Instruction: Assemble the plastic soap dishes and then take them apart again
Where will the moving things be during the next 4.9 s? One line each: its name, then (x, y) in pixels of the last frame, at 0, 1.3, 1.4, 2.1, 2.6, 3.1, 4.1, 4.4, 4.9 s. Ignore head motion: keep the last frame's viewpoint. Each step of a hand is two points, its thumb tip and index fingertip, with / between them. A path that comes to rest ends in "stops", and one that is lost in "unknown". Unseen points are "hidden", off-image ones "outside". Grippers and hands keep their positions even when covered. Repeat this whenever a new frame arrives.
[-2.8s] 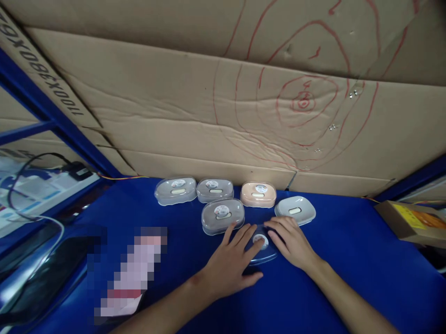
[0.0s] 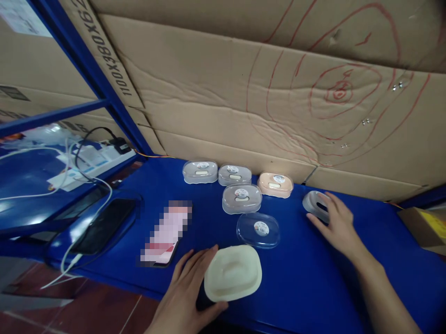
clear soap dish lid with sticker: (258, 230) (270, 231) (269, 229) (274, 235) (268, 226) (268, 226) (271, 232) (270, 232) (272, 237)
gray slotted soap dish tray: (318, 205) (328, 207) (320, 204) (298, 211) (299, 212) hidden hidden hidden hidden
cream soap dish base: (233, 273) (270, 232) (268, 230) (273, 236) (268, 227) (268, 223) (270, 232) (269, 231) (270, 236)
left hand: (219, 294)/(218, 250) (265, 255)/(265, 216) (264, 253)/(263, 213) (262, 260)/(272, 225) (263, 249)/(266, 214) (261, 257)/(264, 215) (267, 270)/(270, 219) (264, 258)/(264, 210) (269, 268)/(263, 210)
right hand: (309, 215)/(317, 196) (292, 225)/(293, 203) (311, 208)/(318, 192) (293, 223)/(296, 203) (293, 225)/(298, 199) (290, 239)/(293, 208) (281, 243)/(283, 212) (280, 250)/(284, 215) (283, 269)/(283, 224)

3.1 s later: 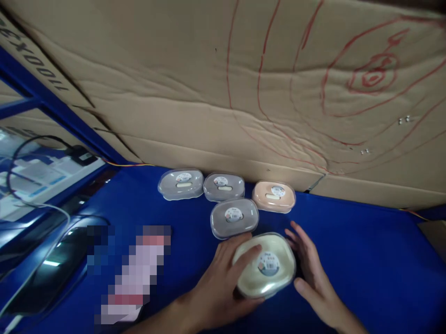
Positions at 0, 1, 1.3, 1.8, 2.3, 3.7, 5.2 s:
clear soap dish lid with sticker: (265, 264) (269, 271) (268, 270) (270, 276) (273, 272) (268, 269) (272, 272)
cream soap dish base: (264, 266) (269, 273) (268, 272) (270, 278) (264, 271) (268, 271) (270, 274)
left hand: (257, 302)/(260, 251) (265, 324)/(268, 253) (260, 304)/(259, 243) (266, 329)/(258, 246) (259, 317)/(256, 243) (265, 314)/(256, 245) (266, 319)/(259, 246)
right hand: (293, 281)/(297, 233) (282, 282)/(284, 240) (281, 291)/(285, 240) (284, 308)/(283, 250) (286, 300)/(285, 248) (282, 291)/(281, 245) (280, 295)/(283, 249)

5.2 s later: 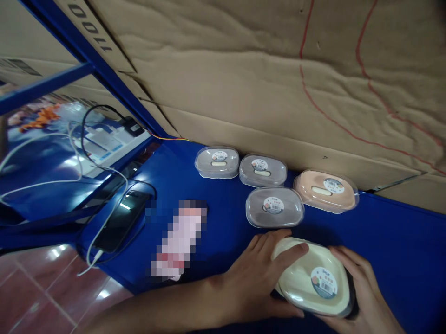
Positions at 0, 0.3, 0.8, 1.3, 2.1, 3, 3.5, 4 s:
clear soap dish lid with sticker: (316, 278) (313, 276) (313, 276) (334, 269) (345, 258) (378, 243) (368, 247) (366, 237)
gray slotted soap dish tray: hidden hidden hidden hidden hidden hidden (308, 272) (301, 262)
cream soap dish base: (311, 277) (310, 276) (311, 276) (309, 273) (308, 270) (317, 270) outside (288, 327)
left hand: (306, 326)/(306, 248) (305, 323)/(305, 244) (305, 319)/(303, 240) (306, 321)/(294, 233) (305, 322)/(299, 239) (312, 333)/(296, 233) outside/(248, 304) outside/(278, 291)
right hand: (316, 298)/(329, 253) (317, 296)/(326, 252) (317, 295)/(326, 249) (337, 300)/(343, 242) (344, 284)/(358, 235) (368, 267)/(397, 227) (369, 270)/(386, 228) (314, 300)/(307, 262)

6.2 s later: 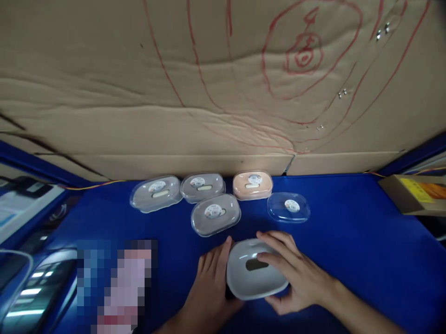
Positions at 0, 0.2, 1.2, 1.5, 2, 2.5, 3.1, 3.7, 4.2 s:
clear soap dish lid with sticker: (289, 207) (289, 207) (289, 207) (289, 207) (285, 208) (272, 238) (253, 286) (250, 294) (247, 294)
gray slotted soap dish tray: (257, 268) (254, 265) (252, 284) (252, 296) (254, 293) (250, 291) (247, 303) (245, 305) (243, 303)
cream soap dish base: (256, 273) (254, 269) (251, 292) (251, 303) (251, 299) (248, 295) (245, 305) (245, 307) (242, 303)
left hand: (237, 287)/(230, 241) (246, 286)/(233, 241) (244, 304)/(256, 264) (246, 307)/(256, 278) (247, 321)/(254, 277) (247, 320)/(239, 251) (251, 332)/(235, 255) (250, 330)/(237, 260) (250, 332)/(236, 256)
right hand: (271, 291)/(256, 259) (266, 285)/(251, 256) (257, 300)/(240, 270) (257, 324)/(241, 270) (279, 229)/(279, 203) (273, 261)/(266, 236) (261, 309)/(240, 292) (254, 312)/(233, 304) (252, 312)/(233, 295)

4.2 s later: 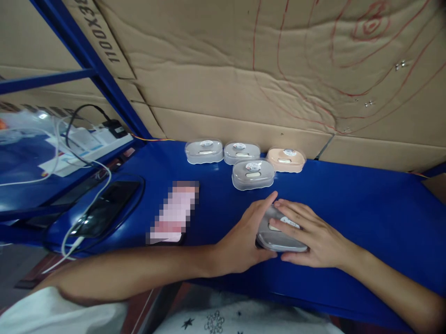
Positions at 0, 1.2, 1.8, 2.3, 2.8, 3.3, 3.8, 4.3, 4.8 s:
clear soap dish lid with sticker: (283, 228) (285, 234) (285, 243) (290, 215) (305, 195) (303, 193) (334, 176) stops
gray slotted soap dish tray: (281, 231) (283, 237) (283, 246) (289, 218) (305, 198) (302, 196) (333, 179) stops
cream soap dish base: (279, 232) (282, 238) (281, 246) (289, 219) (304, 199) (303, 197) (334, 181) stops
clear soap dish lid with sticker: (204, 150) (204, 150) (204, 150) (208, 150) (207, 149) (207, 150) (263, 204) (280, 229) (287, 217)
gray slotted soap dish tray: (204, 153) (204, 153) (204, 153) (208, 153) (207, 152) (207, 152) (261, 207) (278, 230) (283, 221)
cream soap dish base: hidden hidden hidden hidden (208, 155) (207, 156) (263, 214) (278, 235) (281, 242)
left hand: (283, 261)/(277, 194) (277, 270)/(285, 202) (274, 275)/(291, 210) (223, 163)/(224, 141) (211, 164)/(205, 138) (210, 164)/(203, 138) (259, 239)/(261, 181) (278, 267)/(275, 196) (275, 265)/(268, 187)
right hand: (281, 254)/(272, 223) (288, 259)/(272, 228) (286, 270)/(270, 232) (299, 237)/(288, 204) (305, 214)/(296, 186) (302, 209)/(296, 182) (314, 206)/(311, 175) (287, 255)/(278, 210) (297, 238)/(287, 200)

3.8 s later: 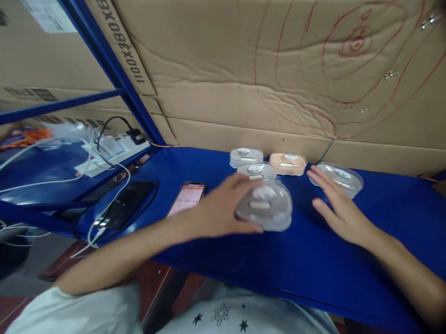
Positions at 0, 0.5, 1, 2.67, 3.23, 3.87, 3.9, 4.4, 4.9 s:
clear soap dish lid with sticker: (263, 202) (279, 226) (287, 214) hidden (363, 189) (363, 189) (363, 189) (371, 185) (375, 183)
gray slotted soap dish tray: (263, 207) (279, 230) (284, 221) (283, 236) (281, 233) (280, 229) stops
cream soap dish base: (263, 210) (278, 232) (280, 238) (282, 240) (280, 235) (280, 231) stops
left hand: (259, 233)/(261, 181) (277, 262)/(275, 195) (275, 260)/(269, 187) (275, 275)/(278, 200) (278, 271)/(280, 201) (275, 259)/(280, 205) (275, 259)/(280, 205) (272, 253)/(277, 205) (271, 253)/(278, 210)
right hand: (313, 205)/(309, 175) (288, 254)/(278, 209) (296, 235)/(287, 199) unknown

